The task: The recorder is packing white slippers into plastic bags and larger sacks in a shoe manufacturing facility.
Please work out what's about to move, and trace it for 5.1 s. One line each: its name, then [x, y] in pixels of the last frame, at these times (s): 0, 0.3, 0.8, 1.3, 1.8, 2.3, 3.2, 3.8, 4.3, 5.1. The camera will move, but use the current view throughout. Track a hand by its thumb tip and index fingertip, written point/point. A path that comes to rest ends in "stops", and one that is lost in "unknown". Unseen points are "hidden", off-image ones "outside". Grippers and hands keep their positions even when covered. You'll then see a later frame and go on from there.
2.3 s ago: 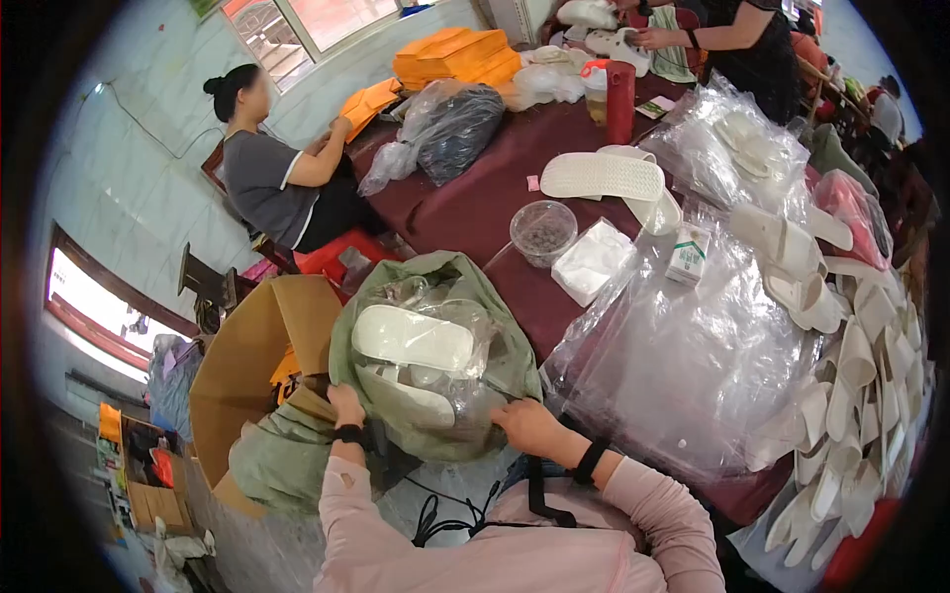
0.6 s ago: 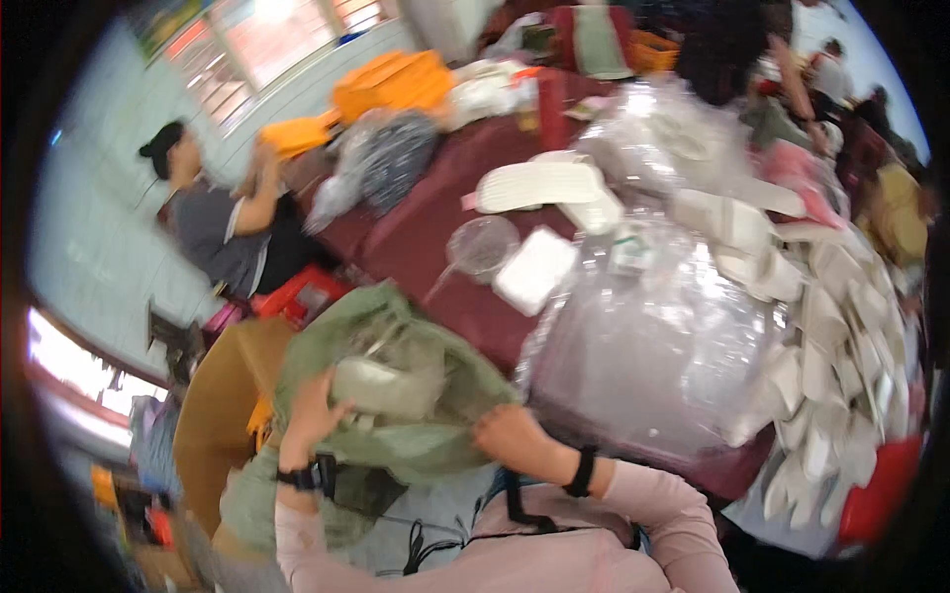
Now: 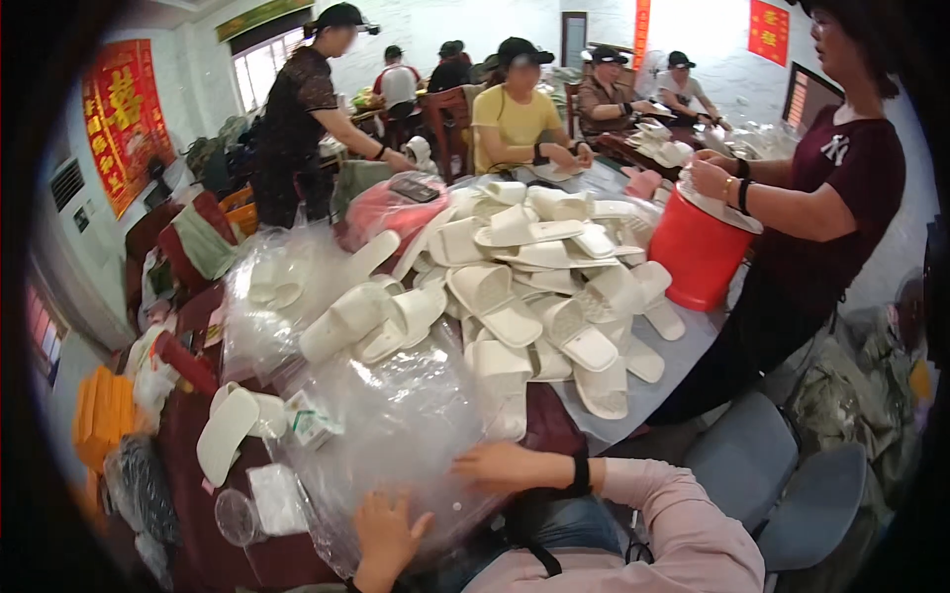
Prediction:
pair of white slippers: [534, 258] [534, 258] [539, 239] [544, 310] [500, 331] [477, 343] [463, 303] [464, 377] [421, 439] [432, 466]
left hand: [426, 519]/[403, 489] [451, 504]/[430, 477] [453, 504]/[433, 475] [453, 502]/[435, 475] [441, 517]/[435, 492] [444, 515]/[438, 486] [452, 512]/[444, 486] [446, 505]/[439, 479] [448, 503]/[434, 477] [335, 419]/[301, 400]
right hand: [476, 481]/[464, 467] [560, 310]/[568, 285] [504, 241]/[530, 228] [541, 344]/[551, 329] [494, 358]/[492, 316] [458, 343]/[452, 300] [476, 339]/[467, 303] [511, 346]/[507, 333] [450, 439]/[440, 413] [456, 469]/[458, 461]

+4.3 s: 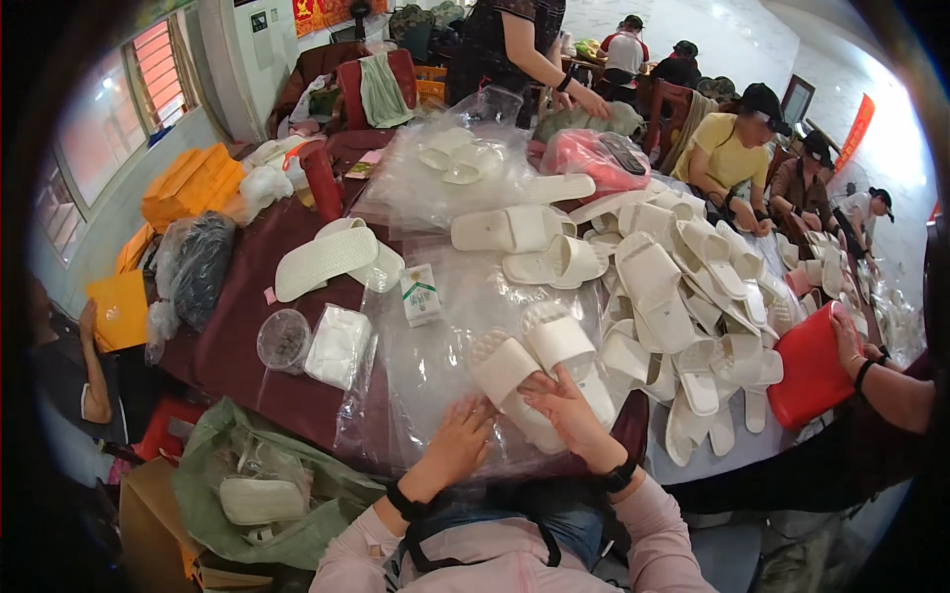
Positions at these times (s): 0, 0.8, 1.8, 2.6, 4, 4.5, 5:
pair of white slippers: [542, 378] [517, 407] [551, 485] [535, 420] [517, 339] [554, 344] [532, 370]
clear plastic bag: [460, 348] [460, 348] [460, 348] [486, 330] [491, 344] [528, 352] [523, 370]
left hand: [490, 444]/[496, 415] [437, 310]/[416, 275] [463, 444]/[472, 410] [468, 424]/[481, 395] [467, 422]/[466, 401] [466, 425]/[461, 407] [503, 465]/[500, 434]
right hand: [542, 391]/[545, 362] [518, 419]/[524, 413] [555, 492]/[534, 480] [510, 439]/[517, 431] [498, 357]/[500, 351] [495, 466]/[502, 404] [516, 431]/[510, 392]

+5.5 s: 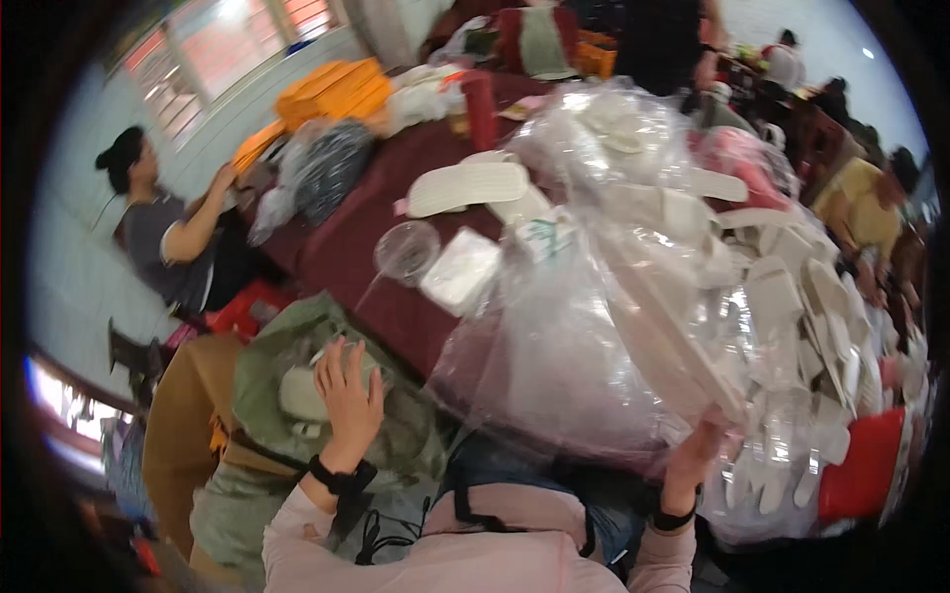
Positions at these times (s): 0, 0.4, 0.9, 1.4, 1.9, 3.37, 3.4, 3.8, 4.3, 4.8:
green woven sack: [330, 393] [323, 415] [330, 409] [318, 373] [341, 351] stops
pair of white slippers: [665, 319] [440, 352] [306, 388] [332, 400] [332, 387] stops
clear plastic bag: [675, 326] [424, 338] [309, 391] [333, 397] [334, 385] stops
left hand: [374, 374]/[363, 348] [312, 432]/[288, 404] [248, 415]/[242, 400] [258, 392]/[250, 374] [504, 397]/[523, 364] [576, 413]/[588, 390] stops
right hand: [693, 417]/[710, 395] [543, 370]/[540, 358] [372, 422]/[367, 379] [395, 453]/[378, 425] [566, 395]/[578, 364] [728, 419]/[757, 411] [727, 418]/[756, 409] [712, 413]/[743, 395] [728, 404]/[743, 391] [721, 420]/[739, 405]

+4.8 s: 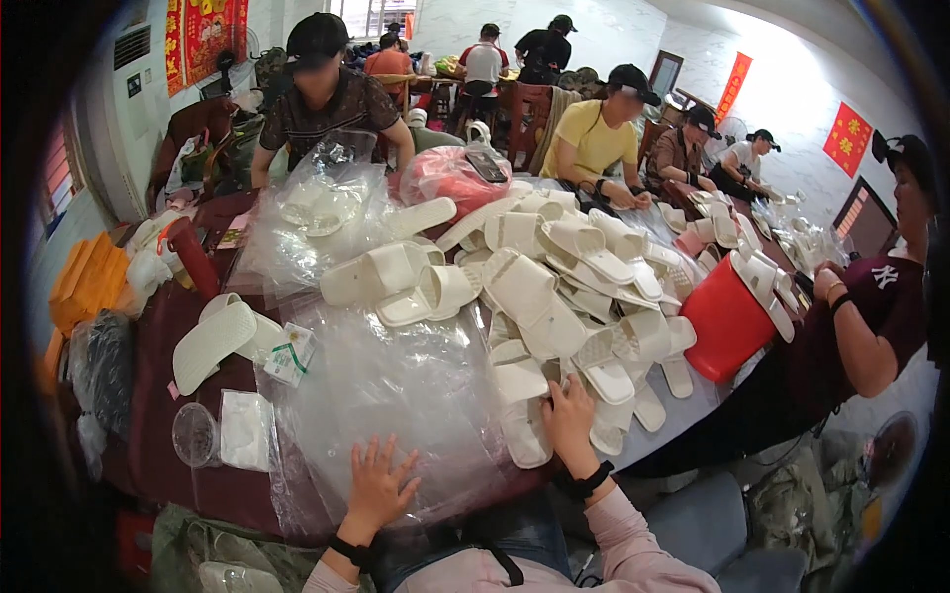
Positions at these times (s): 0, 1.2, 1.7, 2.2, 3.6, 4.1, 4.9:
small wooden stool: hidden hidden hidden [552, 568] outside outside outside
left hand: [417, 481]/[415, 456] [433, 488]/[432, 457] [400, 506]/[402, 474] [388, 494]/[392, 463] outside outside outside
right hand: [549, 403]/[555, 381] [488, 503]/[470, 477] [460, 516]/[440, 486] [443, 512]/[434, 481] [468, 495]/[446, 468] [474, 489]/[444, 457] [480, 497]/[440, 458]

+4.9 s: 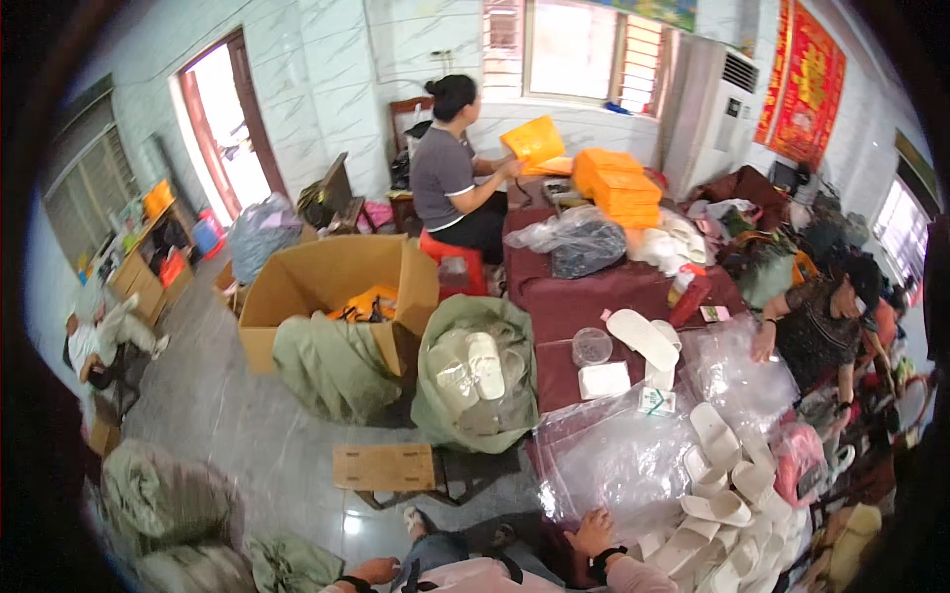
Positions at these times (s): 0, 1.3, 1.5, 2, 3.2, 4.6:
pair of white slippers: hidden hidden hidden hidden [727, 582] [736, 559]
left hand: [400, 569]/[399, 561] [316, 558]/[316, 551] [323, 557]/[323, 550] [373, 540]/[374, 536] [462, 488]/[464, 495] [576, 487]/[604, 488]
right hand: [564, 533]/[597, 508] [589, 526]/[613, 508] [589, 528]/[614, 511] [580, 534]/[605, 515] [563, 532]/[587, 520] [723, 565]/[734, 573]

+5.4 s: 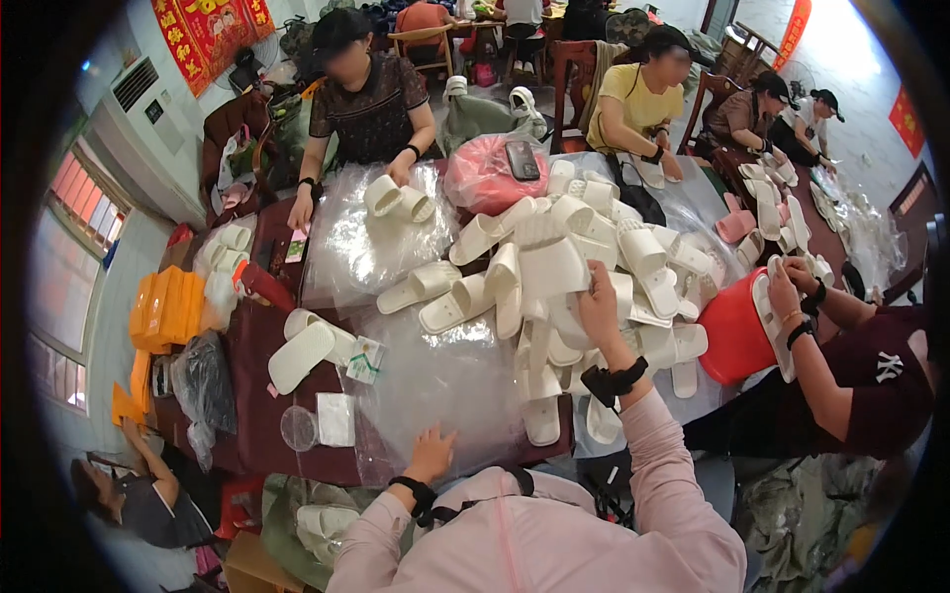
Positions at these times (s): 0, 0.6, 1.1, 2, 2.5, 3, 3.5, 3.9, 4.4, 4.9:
pair of white slippers: [552, 282] [464, 369] [447, 392] [440, 390] [476, 437] [494, 469] [497, 470] [502, 467] [504, 457] [501, 437]
left hand: [451, 453]/[456, 430] [439, 454]/[449, 438] [435, 454]/[448, 440] [430, 460]/[441, 445] [442, 453]/[447, 438] [441, 454]/[451, 446] [424, 397]/[436, 392] [419, 395]/[431, 385] [427, 423]/[439, 414] [446, 426]/[448, 406]
right hand: [577, 285]/[580, 267] [504, 348]/[501, 337] [475, 365]/[477, 350] [430, 410]/[428, 393] [481, 431]/[472, 431] [501, 468]/[492, 469] [500, 470]/[491, 467] [513, 468]/[500, 465] [503, 458]/[494, 448] [495, 460]/[489, 447]

